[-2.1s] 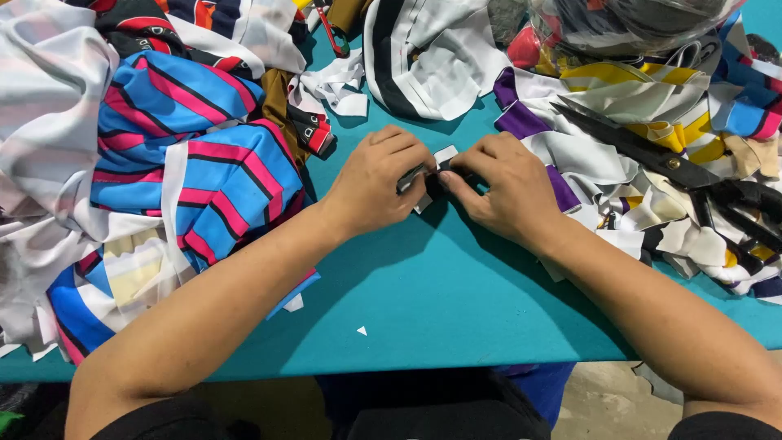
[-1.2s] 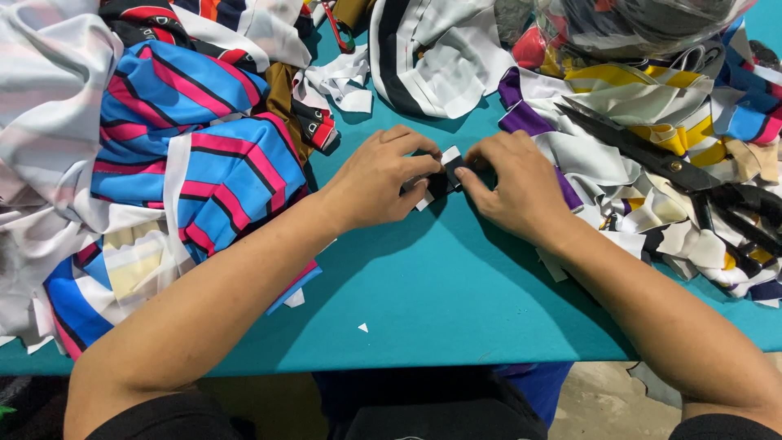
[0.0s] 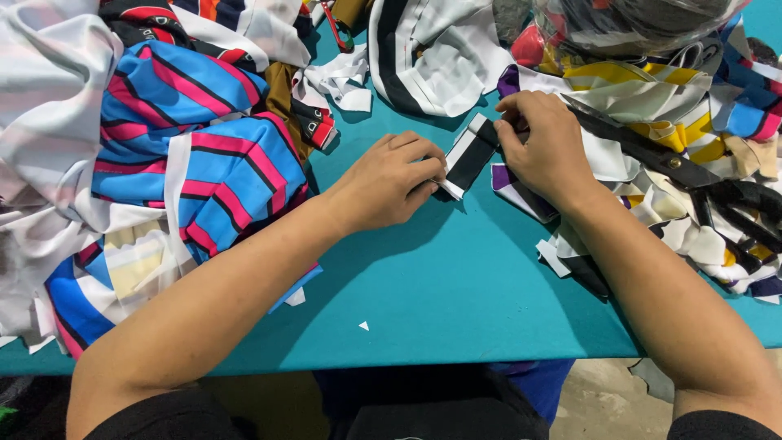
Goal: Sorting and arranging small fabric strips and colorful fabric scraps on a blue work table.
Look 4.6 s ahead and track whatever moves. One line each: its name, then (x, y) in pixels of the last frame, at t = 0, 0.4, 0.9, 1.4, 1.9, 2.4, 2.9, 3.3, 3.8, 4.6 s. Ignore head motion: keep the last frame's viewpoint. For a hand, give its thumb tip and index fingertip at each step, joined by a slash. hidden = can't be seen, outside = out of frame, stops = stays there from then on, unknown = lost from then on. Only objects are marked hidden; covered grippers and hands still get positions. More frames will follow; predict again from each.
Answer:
short black and white fabric strip: (468, 156) (468, 154) (470, 153) (463, 162) (469, 158) (466, 163) (455, 172) (456, 172) (445, 183) (466, 150)
left hand: (434, 184)/(430, 181) (435, 186)/(433, 180) (433, 187)/(439, 182) (434, 186)/(432, 182) (464, 212)/(470, 170) (467, 213)/(465, 173) (434, 168)/(438, 161) (438, 172)/(435, 169) (432, 162)/(441, 151) (444, 160)/(445, 144)
right hand: (499, 123)/(499, 112) (497, 115)/(499, 113) (501, 116)/(507, 113) (478, 146)/(486, 133) (482, 135)/(490, 129) (481, 142)/(485, 136) (473, 160)/(476, 158) (471, 161)/(475, 154) (450, 180)/(462, 167) (475, 158)/(480, 148)

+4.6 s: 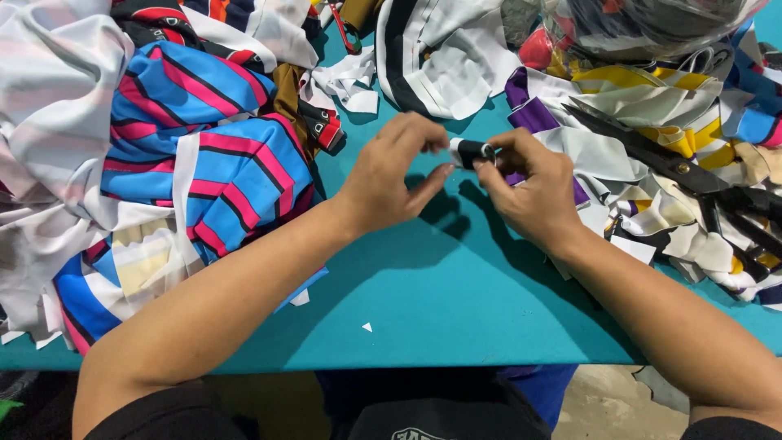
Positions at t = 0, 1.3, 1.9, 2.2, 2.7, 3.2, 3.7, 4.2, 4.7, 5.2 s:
short black and white fabric strip: (472, 153) (425, 148) (442, 168) (460, 169) (570, 119) hidden hidden hidden hidden hidden
left hand: (449, 162)/(451, 146) (438, 162)/(436, 128) (452, 173)/(451, 131) (457, 176)/(461, 167) (563, 118)/(571, 107) outside (572, 10)/(564, 7) outside (540, 163)/(507, 155) (491, 210)/(498, 191)
right hand: (481, 161)/(486, 151) (474, 187)/(478, 177) (456, 188)/(455, 159) (460, 177)/(460, 152) (588, 141)/(597, 107) (520, 133)/(510, 120) (522, 133)/(509, 124) (519, 136)/(507, 128) (515, 141)/(502, 130) (595, 87)/(590, 85)

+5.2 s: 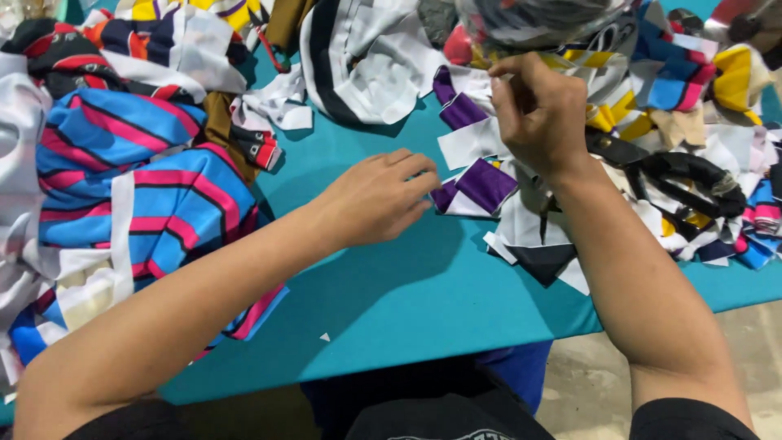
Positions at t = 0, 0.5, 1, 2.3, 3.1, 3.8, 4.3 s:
long black and white fabric strip: (538, 252) (549, 251) (468, 205) (382, 192) (430, 175) (393, 184) (386, 189)
left hand: (428, 208)/(430, 189) (523, 231)/(511, 232) (455, 167)/(450, 177) (351, 163)/(364, 130) (354, 158)/(368, 143) (333, 155)/(346, 150) (332, 165)/(351, 150)
right hand: (498, 81)/(495, 80) (520, 66)/(516, 73) (514, 74)/(507, 78) (390, 213)/(374, 189) (435, 168)/(421, 182) (411, 204)/(400, 217) (420, 201)/(411, 211)

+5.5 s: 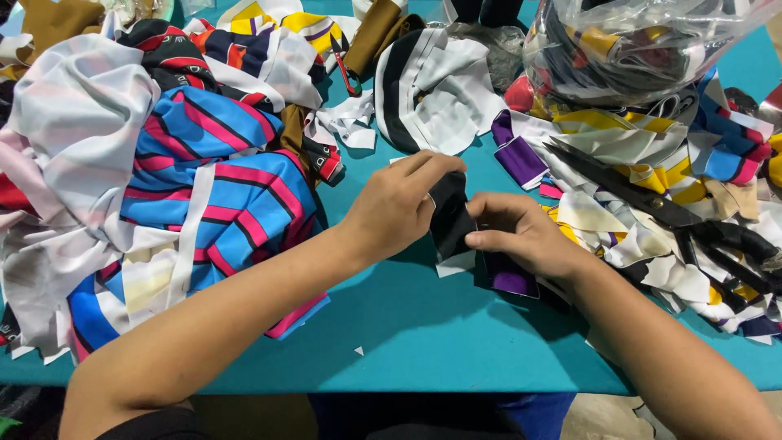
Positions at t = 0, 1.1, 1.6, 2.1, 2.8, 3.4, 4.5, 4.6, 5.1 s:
long black and white fabric strip: (451, 218) (446, 204) (447, 214) (435, 185) (409, 159) (456, 241) (463, 219) (467, 220) (466, 225)
left hand: (422, 181)/(462, 162) (406, 166)/(428, 154) (438, 185)/(455, 173) (386, 136)/(415, 111) (330, 123)/(364, 86) (461, 251)/(476, 207) (442, 243)/(456, 224) (443, 246)/(457, 223) (439, 245)/(452, 228)
right hand: (462, 238)/(451, 230) (453, 229)/(433, 227) (444, 223)/(439, 225) (469, 210)/(476, 215) (471, 216)/(472, 219) (461, 250)/(453, 248) (530, 259)/(480, 208) (519, 282)/(491, 238) (551, 261)/(587, 184)

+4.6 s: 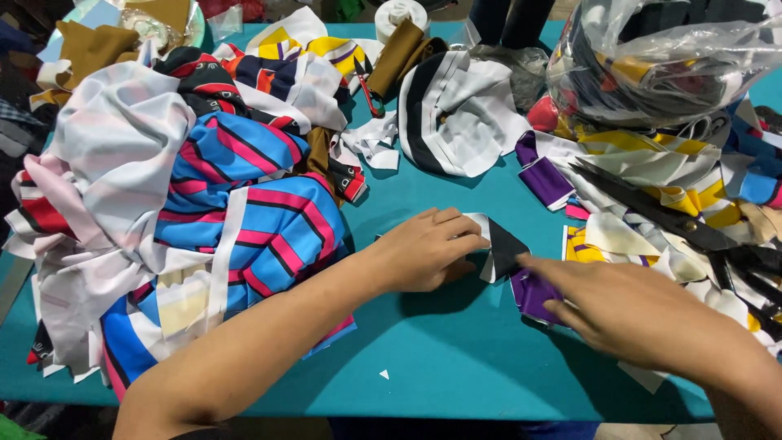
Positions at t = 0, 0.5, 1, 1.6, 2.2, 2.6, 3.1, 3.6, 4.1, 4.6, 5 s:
long black and white fabric strip: (494, 242) (493, 247) (490, 244) (492, 244) (487, 236) (485, 233) (481, 220) (487, 219) (484, 233) (476, 210) (507, 230)
left hand: (469, 267)/(483, 245) (465, 267)/(479, 250) (464, 252)/(470, 243) (466, 248)/(470, 245) (456, 238)/(461, 235) (469, 240)/(447, 220) (464, 227)/(461, 220) (466, 227)/(464, 222) (463, 225)/(464, 226) (455, 209)/(459, 209) (500, 232)/(521, 211)
right hand: (550, 307)/(519, 260) (583, 285)/(618, 206) (595, 243)/(539, 202) (552, 221)/(533, 218) (532, 229)/(517, 204) (570, 228)/(545, 159) (519, 231)/(510, 219) (517, 236)/(535, 200) (533, 230)/(523, 219) (542, 223)/(520, 209) (537, 218)/(529, 208)

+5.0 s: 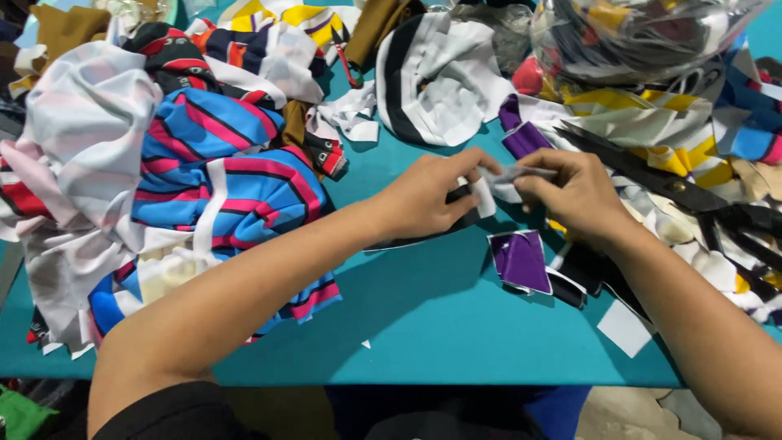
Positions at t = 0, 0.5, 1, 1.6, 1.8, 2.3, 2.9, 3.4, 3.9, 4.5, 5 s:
long black and white fabric strip: (486, 196) (507, 173) (502, 181) (506, 175) (508, 179) (501, 168) (483, 189) (491, 182) (424, 182) (427, 183) (458, 186)
left hand: (477, 198)/(496, 174) (495, 176)/(528, 142) (508, 162)/(513, 135) (518, 160)/(502, 144) (519, 169)/(509, 150) (505, 175)/(500, 138) (389, 233)/(391, 230) (409, 199)/(429, 197) (570, 183)/(549, 191) (537, 157)/(572, 132) (575, 246)/(575, 208)
right hand: (518, 183)/(510, 173) (524, 168)/(518, 155) (516, 169)/(506, 166) (529, 159)/(521, 153) (531, 165)/(525, 157) (570, 146)/(557, 144) (602, 134)/(583, 142) (586, 139)/(570, 148) (578, 140)/(561, 146) (595, 120)/(569, 128) (532, 183)/(539, 111)

